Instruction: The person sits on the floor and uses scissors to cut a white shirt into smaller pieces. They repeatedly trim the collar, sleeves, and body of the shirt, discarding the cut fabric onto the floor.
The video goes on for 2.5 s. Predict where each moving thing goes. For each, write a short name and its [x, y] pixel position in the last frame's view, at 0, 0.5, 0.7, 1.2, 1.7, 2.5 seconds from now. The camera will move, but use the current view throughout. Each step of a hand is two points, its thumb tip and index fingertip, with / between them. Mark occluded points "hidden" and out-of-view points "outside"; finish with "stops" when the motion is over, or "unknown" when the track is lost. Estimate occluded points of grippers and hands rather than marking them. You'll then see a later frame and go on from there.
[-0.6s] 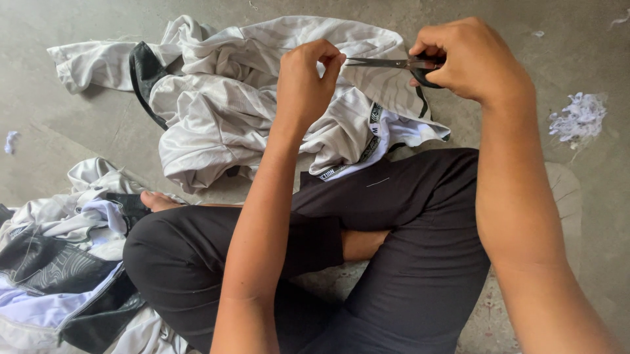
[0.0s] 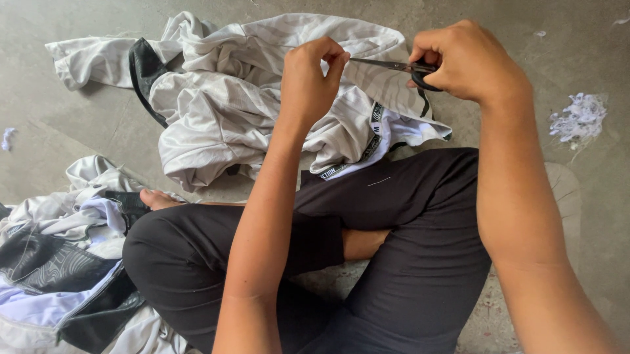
black-handled scissors: [409, 67] [405, 64] [404, 62] [403, 64] [417, 32] [377, 40]
left hand: [344, 54]/[341, 64] [344, 54]/[342, 64] [346, 55]/[343, 64] [347, 54]/[342, 65] [333, 46]/[331, 60] [354, 53]/[355, 59]
right hand: [424, 79]/[416, 73] [411, 83]/[410, 61] [408, 79]/[409, 62] [413, 74]/[406, 65] [398, 61]/[417, 29] [358, 59]/[371, 34]

